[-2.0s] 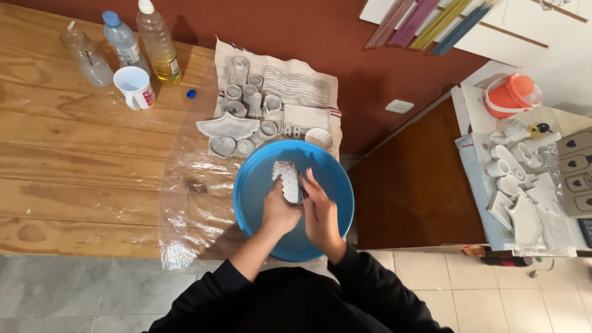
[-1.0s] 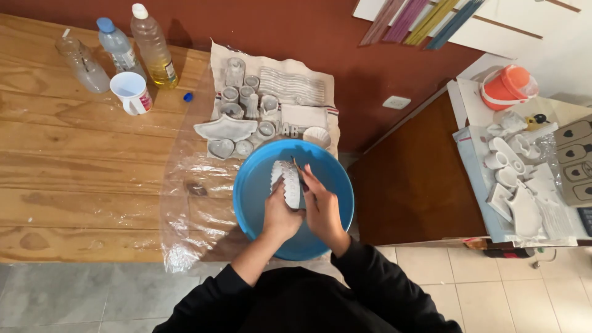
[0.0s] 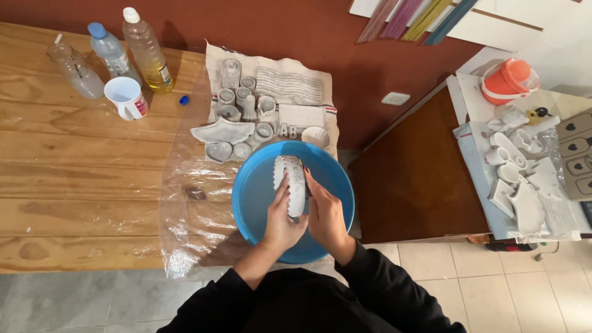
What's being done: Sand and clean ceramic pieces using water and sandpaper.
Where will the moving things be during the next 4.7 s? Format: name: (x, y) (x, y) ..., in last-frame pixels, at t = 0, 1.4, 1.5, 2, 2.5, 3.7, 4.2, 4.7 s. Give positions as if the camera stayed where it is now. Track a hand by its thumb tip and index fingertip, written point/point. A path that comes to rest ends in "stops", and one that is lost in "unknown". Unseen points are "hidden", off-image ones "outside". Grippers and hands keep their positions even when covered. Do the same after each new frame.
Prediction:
white scalloped ceramic dish: (293, 184) (294, 186) (293, 186) (294, 183) (291, 181) (299, 190) stops
black and yellow sandpaper: (304, 179) (305, 177) (306, 181) (304, 173) (318, 180) (327, 168) (300, 179) (286, 184)
left hand: (304, 212)/(293, 181) (308, 210)/(296, 181) (305, 212)/(295, 183) (308, 203)/(295, 179) (304, 208)/(291, 179) (313, 215)/(306, 193) (304, 214)/(302, 187) (294, 210)/(293, 189)
right hand: (315, 194)/(306, 168) (314, 195)/(306, 171) (315, 197)/(307, 172) (313, 193)/(307, 168) (328, 197)/(324, 180) (327, 181)/(319, 175) (313, 192)/(307, 173) (308, 189)/(298, 174)

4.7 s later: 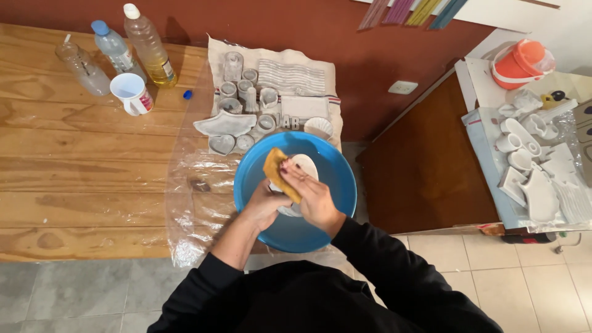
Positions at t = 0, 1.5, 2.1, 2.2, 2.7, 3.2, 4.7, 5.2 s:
white scalloped ceramic dish: (295, 184) (291, 192) (293, 195) (294, 196) (294, 192) (303, 176) (289, 184) (290, 184)
black and yellow sandpaper: (280, 174) (284, 164) (290, 171) (285, 176) (281, 176) (317, 154) (320, 154) (303, 160)
left hand: (292, 200)/(292, 180) (292, 195)/(292, 179) (295, 198)/(294, 179) (295, 198)/(293, 181) (296, 193)/(291, 175) (311, 195)/(307, 180) (262, 169)/(275, 162) (265, 167)/(277, 160)
right hand: (303, 179)/(291, 164) (309, 177)/(291, 158) (310, 179)/(294, 165) (311, 180)/(295, 167) (307, 186)/(292, 170) (315, 171)/(309, 165) (328, 160)/(326, 155) (312, 164)/(306, 156)

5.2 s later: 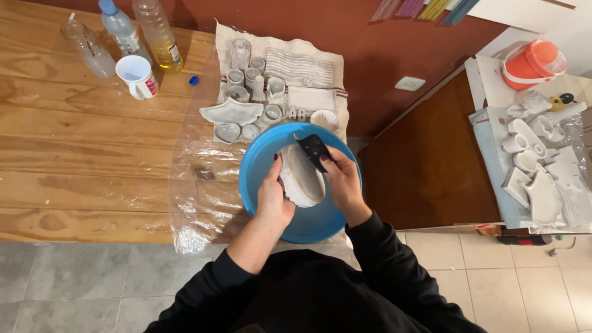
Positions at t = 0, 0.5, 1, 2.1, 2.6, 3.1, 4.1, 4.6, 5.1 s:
white scalloped ceramic dish: (300, 176) (298, 176) (293, 178) (294, 175) (300, 180) (305, 183) (304, 180) (309, 184) (305, 180)
black and yellow sandpaper: (314, 152) (309, 161) (298, 173) (309, 173) (310, 171) (313, 171) (318, 171) (320, 177) (327, 186)
left hand: (276, 157)/(287, 150) (278, 157)/(289, 150) (279, 156)/(289, 151) (284, 155)/(297, 156) (289, 160)/(301, 158) (295, 162)/(307, 162) (295, 164)/(307, 165) (300, 168)/(310, 168) (299, 165)/(311, 170)
right hand: (323, 156)/(317, 147) (319, 163)/(318, 146) (309, 181)/(293, 160) (321, 187)/(301, 170) (324, 189)/(304, 173) (329, 190)/(310, 171) (330, 193)/(313, 175) (332, 193)/(316, 176) (334, 201)/(319, 186)

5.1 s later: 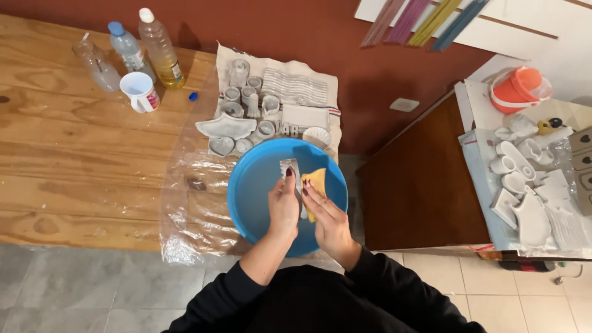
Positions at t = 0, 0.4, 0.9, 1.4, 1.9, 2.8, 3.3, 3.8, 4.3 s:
white scalloped ceramic dish: (295, 187) (297, 189) (295, 186) (295, 188) (297, 185) (302, 192) (298, 199) (294, 190) (289, 184)
black and yellow sandpaper: (314, 191) (310, 186) (310, 180) (314, 189) (316, 201) (315, 184) (318, 169) (315, 158) (310, 159)
left hand: (289, 172)/(301, 177) (291, 175)/(302, 175) (288, 170)/(300, 176) (289, 170)/(301, 173) (289, 167)/(301, 168) (296, 175)/(309, 178) (293, 169)/(302, 169) (289, 159)/(302, 160) (283, 157)/(294, 156)
right hand: (321, 206)/(305, 192) (321, 200)/(305, 181) (321, 204)/(303, 186) (319, 206)/(305, 192) (322, 215)/(310, 204) (327, 205)/(309, 182) (316, 197)/(302, 185) (315, 188)/(299, 174) (311, 184)/(293, 165)

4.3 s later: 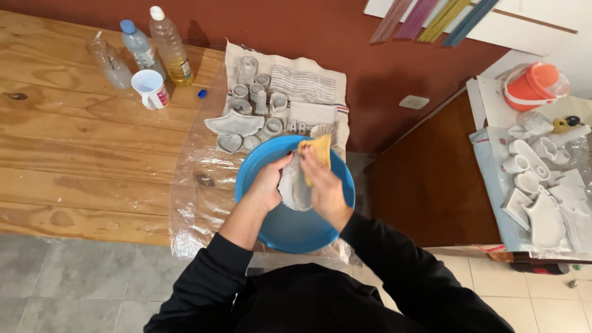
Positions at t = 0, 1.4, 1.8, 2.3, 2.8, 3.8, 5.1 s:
white scalloped ceramic dish: (295, 182) (304, 172) (297, 178) (296, 184) (292, 185) (305, 188) (297, 171)
black and yellow sandpaper: (315, 157) (329, 156) (319, 166) (313, 154) (309, 159) (300, 177) (320, 153)
left hand: (289, 155)/(300, 154) (280, 163)/(296, 157) (271, 163)/(288, 157) (275, 163)/(290, 157) (275, 161)/(291, 158) (283, 163)/(299, 164) (279, 167)/(294, 156)
right hand: (316, 182)/(299, 163) (326, 167)/(327, 150) (317, 168)/(319, 153) (307, 175)/(287, 157) (301, 187)/(281, 172) (300, 190)/(285, 176) (317, 161)/(315, 135)

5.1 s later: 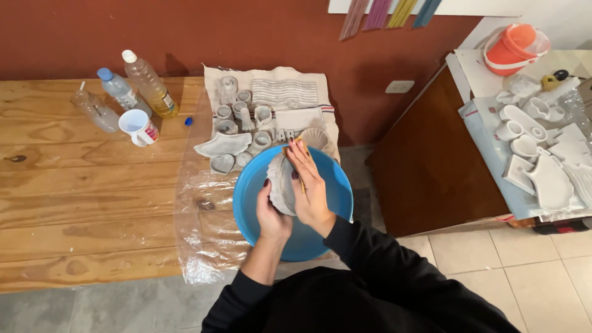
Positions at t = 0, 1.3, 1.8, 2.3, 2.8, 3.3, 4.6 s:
white scalloped ceramic dish: (284, 182) (286, 185) (293, 185) (297, 185) (284, 190) (282, 190) (281, 184)
black and yellow sandpaper: (300, 164) (300, 160) (288, 168) (276, 179) (291, 163) (330, 163) (332, 183)
left hand: (265, 182)/(279, 168) (263, 179)/(281, 168) (262, 178)/(279, 169) (261, 182)/(273, 170) (260, 180)/(279, 170) (285, 190)/(283, 182) (290, 202)/(289, 202)
right hand: (298, 172)/(291, 147) (292, 184)/(279, 160) (289, 184)/(276, 161) (284, 185)/(274, 161) (286, 189)/(269, 165) (338, 161)/(328, 159) (344, 177)/(335, 181)

